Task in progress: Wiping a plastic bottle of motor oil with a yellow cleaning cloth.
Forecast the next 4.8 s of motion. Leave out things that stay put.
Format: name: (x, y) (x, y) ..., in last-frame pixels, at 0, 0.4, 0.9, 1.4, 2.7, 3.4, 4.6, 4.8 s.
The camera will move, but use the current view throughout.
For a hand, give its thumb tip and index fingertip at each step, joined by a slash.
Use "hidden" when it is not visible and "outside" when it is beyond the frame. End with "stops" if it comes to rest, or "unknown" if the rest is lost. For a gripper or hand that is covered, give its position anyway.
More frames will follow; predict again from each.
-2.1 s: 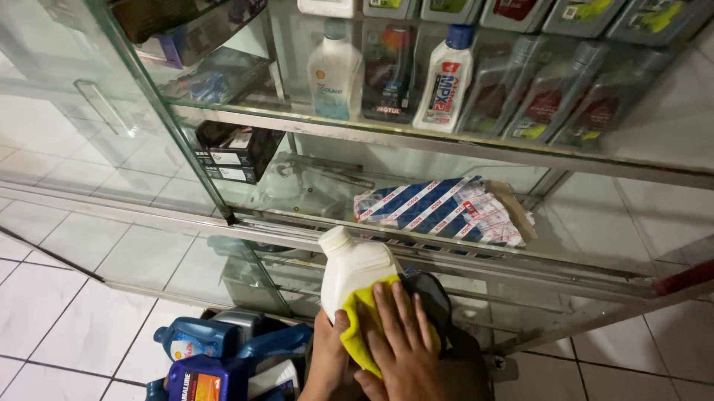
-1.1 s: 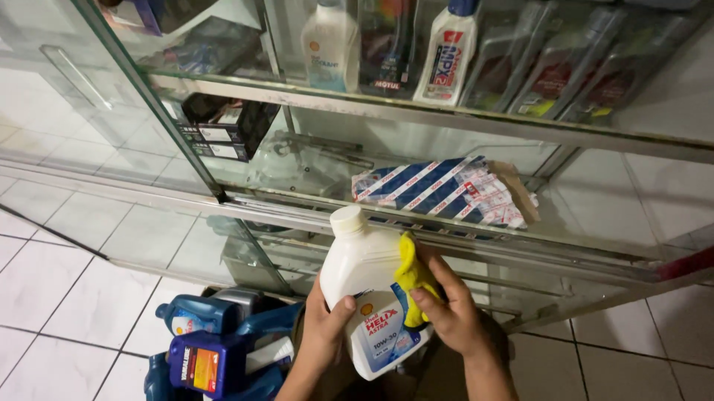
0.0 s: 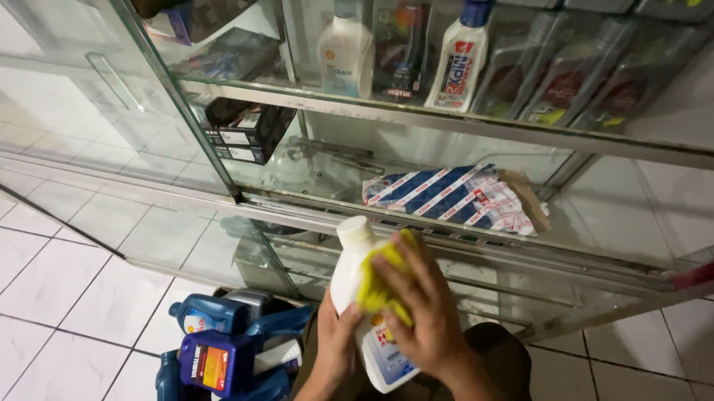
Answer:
yellow and grey cleaning cloth: (386, 278) (380, 336) (373, 304) (360, 279) (411, 287) (392, 324) (385, 330) (404, 301)
left hand: (357, 306)/(356, 275) (347, 301)/(348, 278) (344, 300)/(353, 280) (338, 308)/(349, 276) (364, 310)/(365, 278) (370, 306)/(363, 274) (387, 346)/(373, 297) (386, 332)/(367, 278)
right hand: (378, 312)/(375, 260) (360, 363)/(369, 319) (354, 344)/(358, 294) (347, 314)/(345, 265) (402, 308)/(415, 257) (378, 355)/(385, 308) (375, 370)/(359, 331) (403, 329)/(398, 293)

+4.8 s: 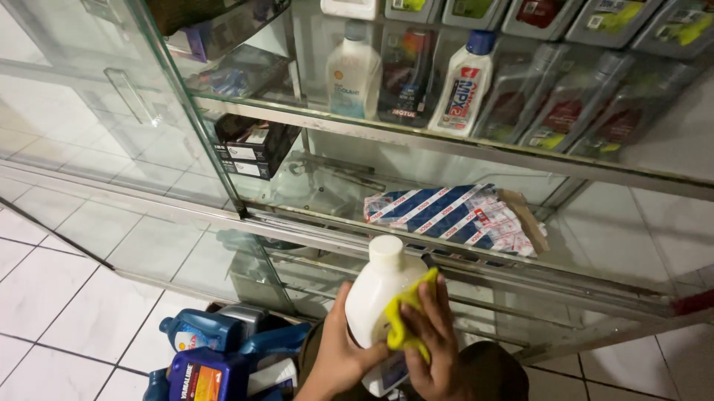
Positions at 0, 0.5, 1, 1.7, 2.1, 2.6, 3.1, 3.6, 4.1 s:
white Shell Helix oil bottle: (386, 314) (396, 281) (429, 270) (428, 280) (417, 317) (413, 274) (413, 279) (401, 264) (401, 273)
yellow and grey cleaning cloth: (411, 314) (460, 322) (459, 332) (412, 325) (447, 267) (408, 304) (452, 281) (432, 292) (429, 320)
left hand: (392, 344)/(373, 289) (382, 290)/(382, 260) (419, 350)/(413, 288) (403, 365)/(405, 299) (414, 373)/(415, 313) (401, 352)/(392, 296) (402, 359)/(397, 292) (397, 344)/(392, 288) (394, 352)/(389, 296)
right hand: (409, 342)/(404, 306) (428, 361)/(436, 312) (427, 340)/(459, 307) (386, 360)/(374, 313) (412, 284)/(410, 262) (393, 340)/(385, 297) (446, 290)/(464, 241) (423, 305)/(432, 256) (412, 345)/(418, 295)

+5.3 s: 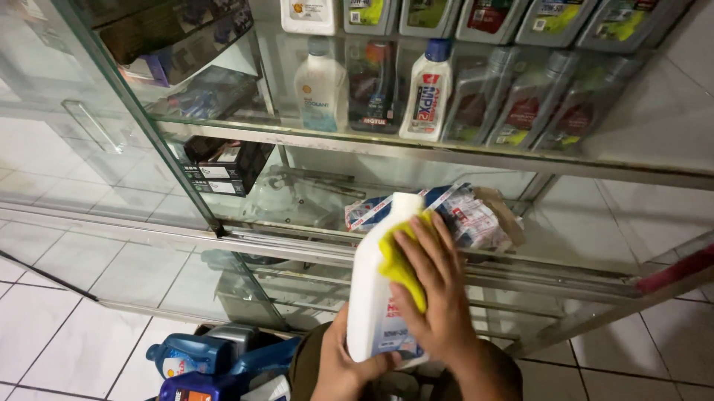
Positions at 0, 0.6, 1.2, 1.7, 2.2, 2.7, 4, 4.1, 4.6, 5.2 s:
white Shell Helix oil bottle: (393, 285) (407, 298) (405, 312) (401, 294) (405, 319) (392, 316) (391, 311) (402, 320) (410, 318) (386, 285)
yellow and grey cleaning cloth: (406, 256) (460, 291) (463, 284) (419, 315) (441, 230) (435, 253) (455, 291) (469, 275) (457, 232) (409, 355)
left hand: (387, 366)/(379, 305) (402, 376)/(393, 311) (390, 390)/(391, 312) (390, 379)/(385, 309) outside/(391, 319) (385, 386)/(376, 326) (365, 384)/(380, 314) (375, 397)/(394, 328) (366, 394)/(401, 330) (360, 367)/(372, 316)
right hand: (392, 286)/(397, 237) (457, 302)/(451, 279) (460, 291)/(460, 251) (406, 340)/(419, 293) (446, 225)/(432, 224) (399, 262)/(401, 244) (457, 298)/(437, 288) (473, 277)/(443, 253) (479, 244)/(443, 217) (398, 362)/(402, 332)

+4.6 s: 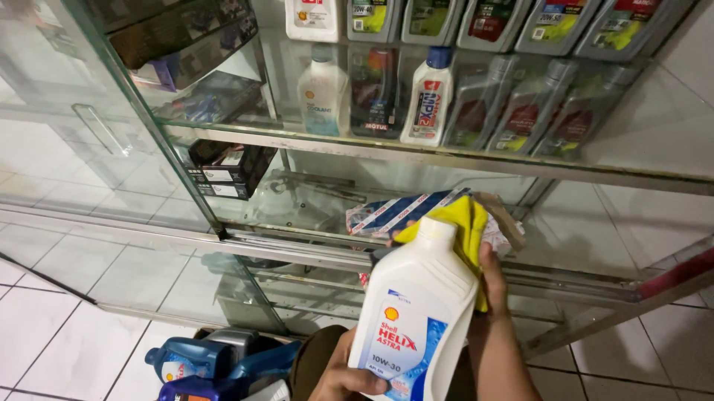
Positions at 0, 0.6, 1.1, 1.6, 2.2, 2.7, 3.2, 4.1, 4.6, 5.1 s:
white Shell Helix oil bottle: (412, 319) (388, 286) (394, 302) (410, 310) (397, 307) (398, 297) (366, 291) (361, 304) (358, 312) (338, 296)
yellow and grey cleaning cloth: (460, 234) (410, 355) (426, 321) (433, 279) (415, 269) (434, 318) (437, 344) (422, 316) (420, 260) (425, 345)
left hand: (368, 392)/(403, 330) (362, 366)/(374, 316) (377, 384)/(387, 320) (404, 395)/(393, 320) (388, 377)/(379, 317) (385, 373)/(374, 312) (388, 367)/(354, 308) (354, 339)/(333, 294) (359, 349)/(325, 305) (325, 339)/(302, 291)
right hand: (480, 246)/(446, 219) (399, 362)/(403, 332) (415, 355)/(416, 300) (422, 314)/(416, 260) (392, 298)/(395, 249) (439, 315)/(432, 299) (430, 354)/(442, 325) (387, 345)/(425, 287) (409, 269)/(405, 266) (420, 350)/(416, 333)

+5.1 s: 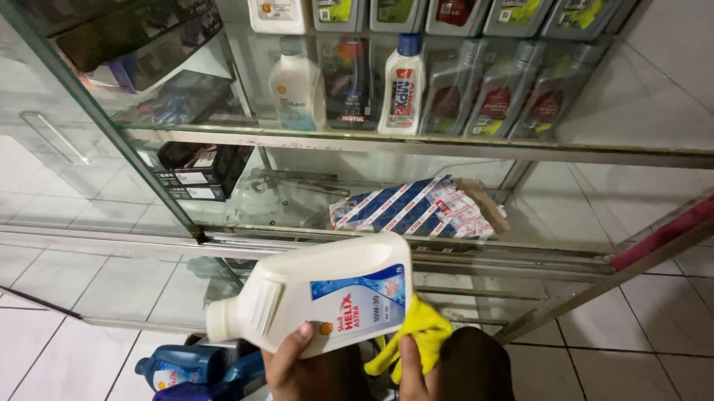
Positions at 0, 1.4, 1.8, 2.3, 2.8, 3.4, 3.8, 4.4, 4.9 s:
white Shell Helix oil bottle: (321, 294) (357, 323) (395, 278) (371, 309) (389, 308) (380, 307) (400, 322) (346, 302) (362, 305)
yellow and grey cleaning cloth: (415, 336) (448, 299) (472, 361) (394, 355) (395, 336) (408, 314) (460, 281) (413, 359) (419, 352)
left hand: (309, 337)/(285, 291) (324, 348)/(312, 288) (402, 374)/(353, 272) (348, 380)/(372, 335) (389, 398)/(399, 343) (380, 380)/(385, 323) (377, 400)/(404, 328) (373, 373)/(352, 325) (390, 367)/(380, 321)
right hand: (409, 342)/(406, 325) (434, 359)/(415, 283) (424, 363)/(463, 316) (387, 366)/(368, 348) (366, 365)/(352, 324) (389, 329)/(406, 273) (446, 293)/(434, 271) outside/(390, 352) unknown

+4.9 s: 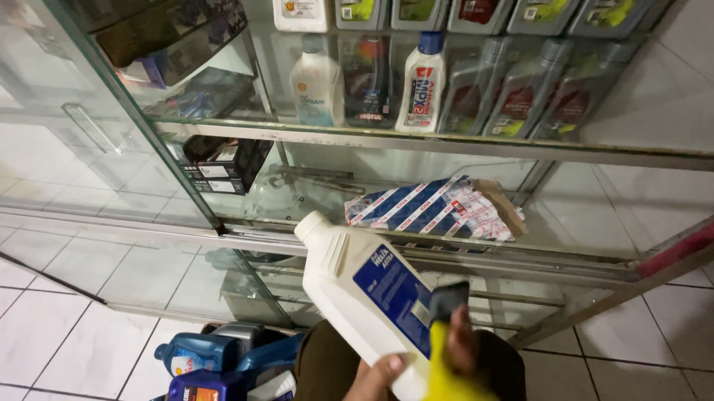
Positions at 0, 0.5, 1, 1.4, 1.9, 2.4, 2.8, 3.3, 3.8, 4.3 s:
white Shell Helix oil bottle: (373, 305) (372, 302) (410, 312) (417, 307) (403, 306) (400, 301) (387, 334) (401, 316) (390, 309) (386, 304)
yellow and grey cleaning cloth: (429, 356) (435, 349) (455, 342) (470, 327) (489, 320) (404, 351) (410, 295) (437, 252) (406, 303) (409, 294)
left hand: (399, 369)/(390, 322) (405, 372)/(397, 317) (422, 382)/(397, 287) (434, 386)/(374, 289) (395, 395)/(399, 320) (396, 382)/(387, 314) (396, 379)/(386, 324) (396, 392)/(390, 324) (389, 380)/(372, 307) (385, 389)/(374, 319)

